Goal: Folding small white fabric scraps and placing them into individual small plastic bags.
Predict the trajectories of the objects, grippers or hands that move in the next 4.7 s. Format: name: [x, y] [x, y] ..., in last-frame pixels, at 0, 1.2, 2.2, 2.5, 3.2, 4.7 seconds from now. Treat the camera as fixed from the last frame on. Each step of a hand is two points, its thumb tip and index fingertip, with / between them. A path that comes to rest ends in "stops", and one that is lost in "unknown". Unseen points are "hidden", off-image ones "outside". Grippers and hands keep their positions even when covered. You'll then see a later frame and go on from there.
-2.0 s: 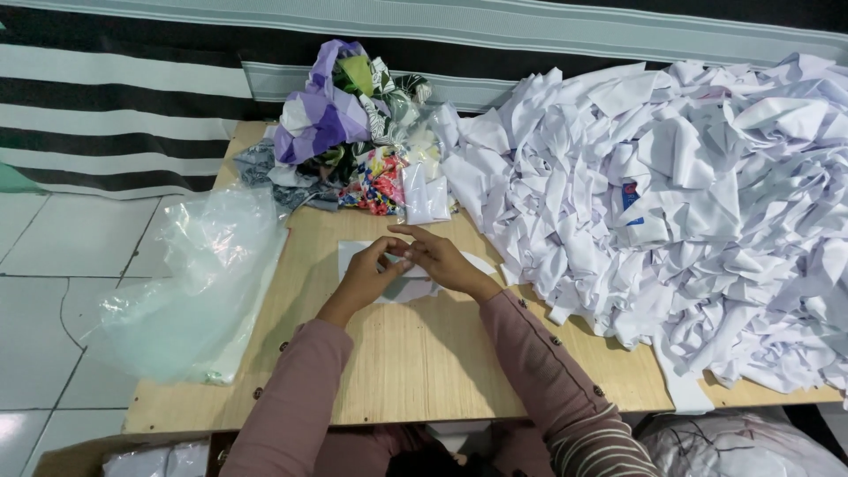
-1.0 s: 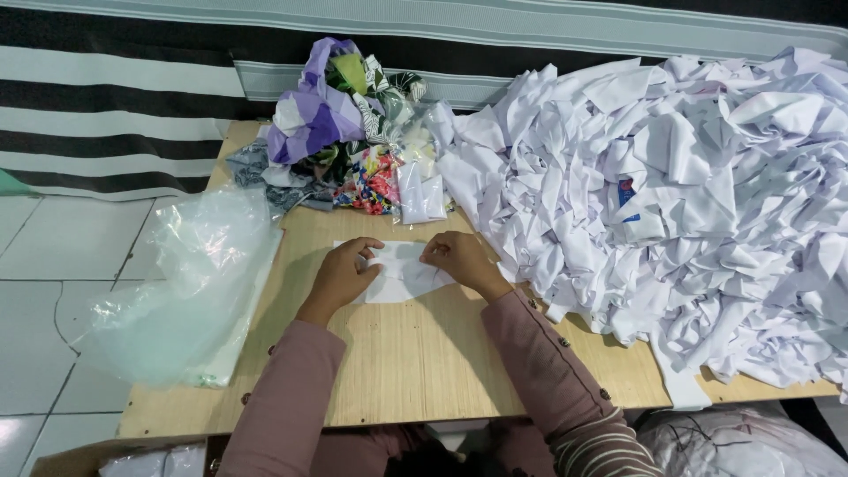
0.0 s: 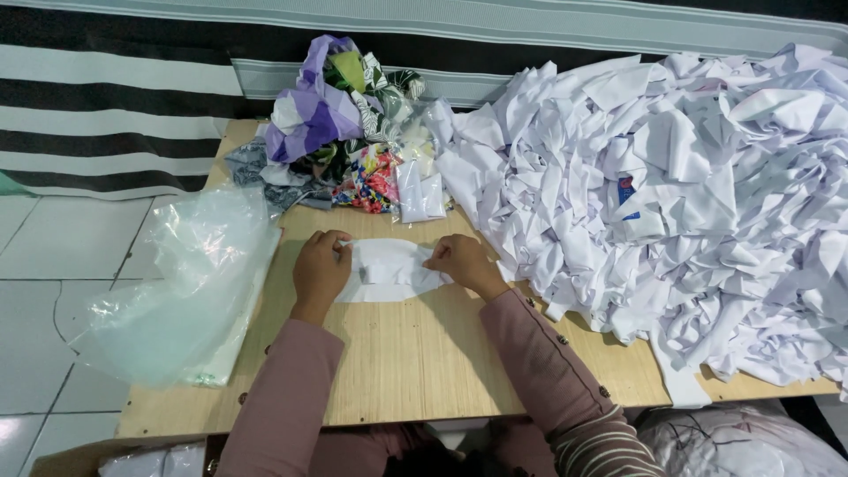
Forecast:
white fabric scrap: [391, 270] [394, 270] [399, 269] [413, 269] [426, 270] [408, 271]
left hand: [346, 251]/[347, 242] [341, 251]/[338, 251] [336, 251]/[332, 241] [389, 267]/[392, 257] [425, 266]/[422, 265] [395, 262]/[396, 258]
right hand: [428, 262]/[436, 261] [436, 261]/[443, 256] [471, 267]/[478, 263] [466, 265]/[475, 261] [468, 261]/[476, 258] [422, 253]/[417, 240]

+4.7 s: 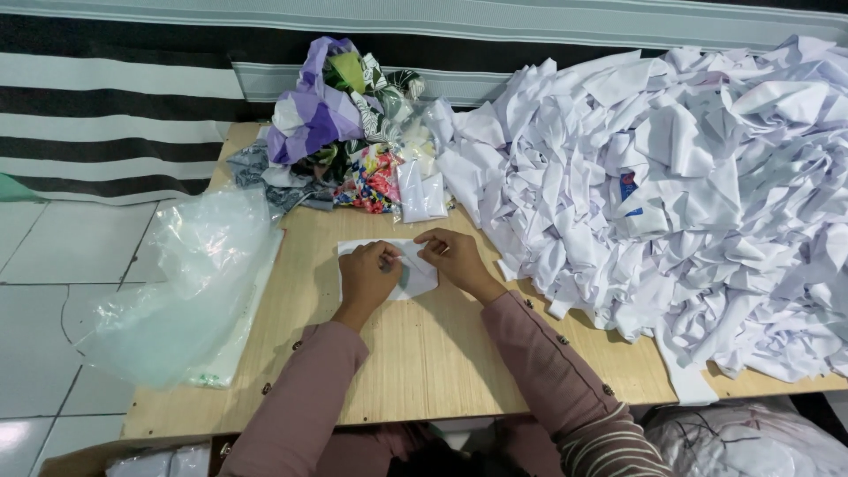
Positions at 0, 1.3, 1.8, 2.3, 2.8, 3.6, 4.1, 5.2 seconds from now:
white fabric scrap: [408, 272] [379, 270] [401, 274] [414, 275] [415, 270] [414, 273] [413, 270] [411, 257]
left hand: [396, 263]/[397, 259] [355, 260]/[343, 255] [392, 251]/[378, 244] [410, 247]/[397, 236] [403, 270]/[401, 259] [397, 280]/[400, 267] [390, 302]/[398, 286] [407, 305]/[402, 273]
right hand: [422, 254]/[418, 241] [405, 271]/[390, 261] [408, 263]/[397, 252] [412, 265]/[410, 243] [428, 268]/[425, 242] [418, 268]/[412, 260] stops

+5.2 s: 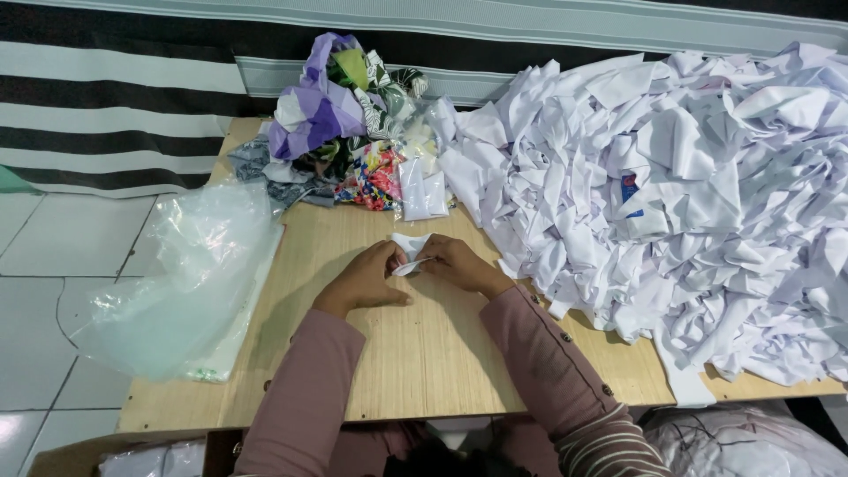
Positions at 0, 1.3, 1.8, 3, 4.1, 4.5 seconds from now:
white fabric scrap: [411, 253] [412, 252] [417, 244] [414, 243] [470, 200] [485, 192]
small clear plastic bag with folded fabric: [424, 189] [424, 189] [424, 189] [424, 189] [424, 177] [405, 189]
left hand: [407, 301]/[402, 269] [406, 271]/[403, 254] [404, 254]/[400, 244] [411, 243]/[397, 240] [466, 242]/[457, 210] [429, 235]/[421, 207]
right hand: [418, 265]/[413, 262] [424, 259]/[418, 255] [423, 259]/[423, 248] [416, 246]/[426, 236] [474, 199]/[476, 190] [492, 190]/[498, 182]

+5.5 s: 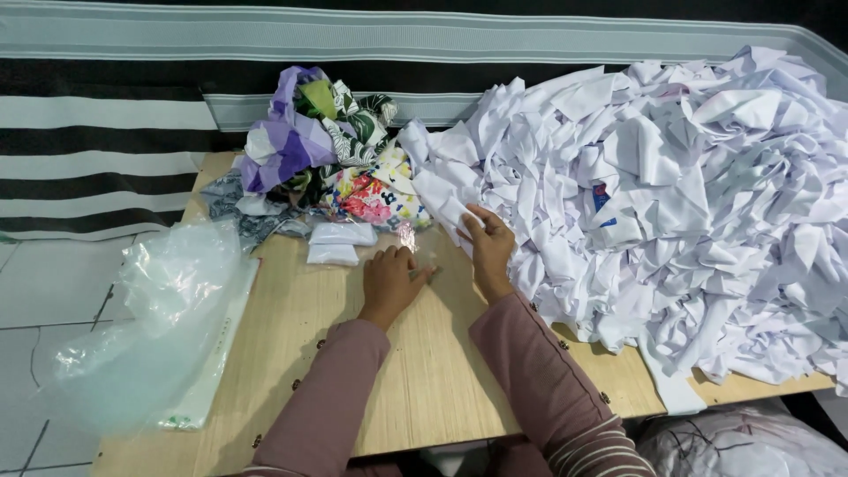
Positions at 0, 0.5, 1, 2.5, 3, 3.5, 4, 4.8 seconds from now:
white fabric scrap: [458, 217] [435, 244] [430, 250] [412, 242] stops
small clear plastic bag with folded fabric: [360, 242] [358, 245] [358, 246] [372, 254] [374, 252] [362, 256] [371, 260] [371, 260]
left hand: [427, 268]/[411, 268] [416, 261]/[408, 268] [415, 255]/[413, 263] [414, 263]/[403, 241] [426, 265]/[402, 232] [405, 268]/[401, 236] [421, 257]/[426, 227] [621, 165]/[607, 160]
right hand: [463, 215]/[468, 207] [437, 240]/[435, 231] [429, 249]/[430, 239] [423, 249]/[422, 246] [443, 244]/[441, 236] [402, 264]/[409, 240] [449, 257]/[450, 230] [653, 186]/[646, 184]

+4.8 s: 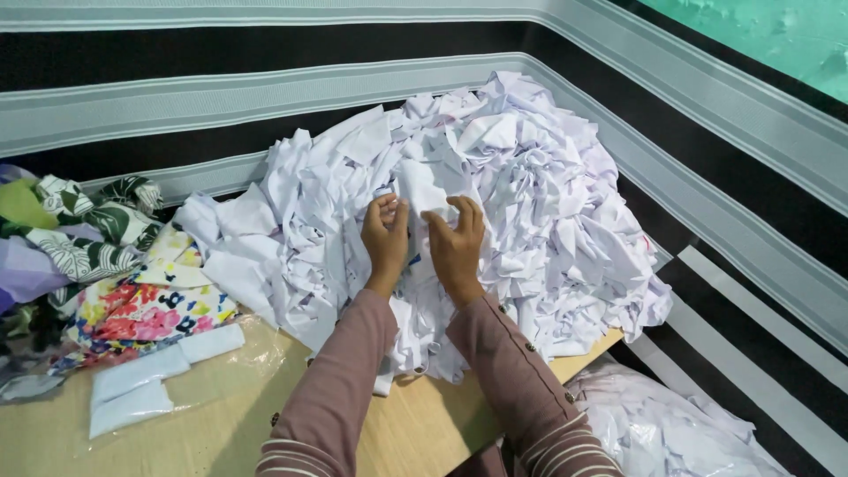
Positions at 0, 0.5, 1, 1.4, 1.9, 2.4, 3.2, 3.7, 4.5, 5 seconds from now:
wide curved white fabric scrap: [421, 189] [396, 227] [397, 245] [381, 238] [349, 265] [207, 421] outside outside outside outside
left hand: [404, 203]/[394, 199] [395, 207]/[380, 206] [383, 202]/[403, 204] [363, 187]/[381, 203] [346, 195]/[365, 201] [159, 328]/[184, 342] outside/[104, 464] outside/[102, 453] outside/[206, 464] [272, 398]/[272, 384]
right hand: [435, 218]/[427, 218] [397, 266]/[388, 270] [412, 223]/[420, 222] [427, 209]/[432, 195] [348, 292]/[367, 214] [248, 372]/[233, 361] [267, 434]/[253, 415] [279, 448]/[260, 417] [243, 440]/[239, 432] [317, 365]/[312, 356]

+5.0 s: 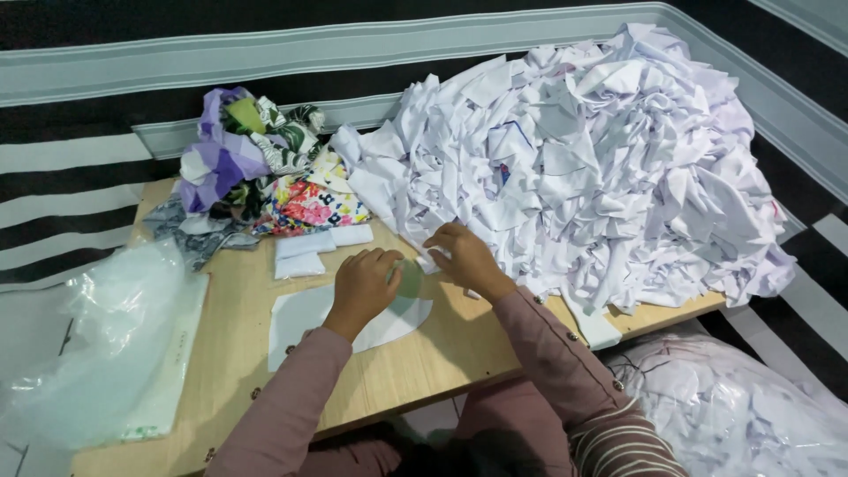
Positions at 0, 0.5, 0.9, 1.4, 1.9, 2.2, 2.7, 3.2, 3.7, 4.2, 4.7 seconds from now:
wide curved white fabric scrap: [364, 322] [364, 322] [364, 322] [364, 322] [364, 322] [364, 322] [364, 322] [364, 322] [364, 322] [329, 320] [315, 323]
long white fabric strip: hidden [508, 220] [506, 214] [490, 202] [481, 200] [443, 218] [373, 245] [342, 300] [345, 321] [343, 318] [345, 309]
left hand: [398, 269]/[398, 260] [499, 235]/[503, 218] [504, 230]/[498, 206] [481, 203]/[472, 195] [470, 188]/[465, 181] [415, 211]/[416, 206] [369, 281]/[369, 259] [305, 315]/[297, 303] [295, 332]/[291, 327] [289, 308]/[281, 303] [338, 306]/[339, 296]
right hand: [432, 252]/[429, 246] [518, 220]/[524, 220] [513, 220]/[518, 218] [504, 203]/[505, 207] [509, 192]/[501, 215] [480, 202]/[482, 207] [379, 232]/[383, 206] [391, 284]/[387, 262] [404, 311]/[409, 301] [409, 314]/[418, 304] [361, 306]/[362, 286]

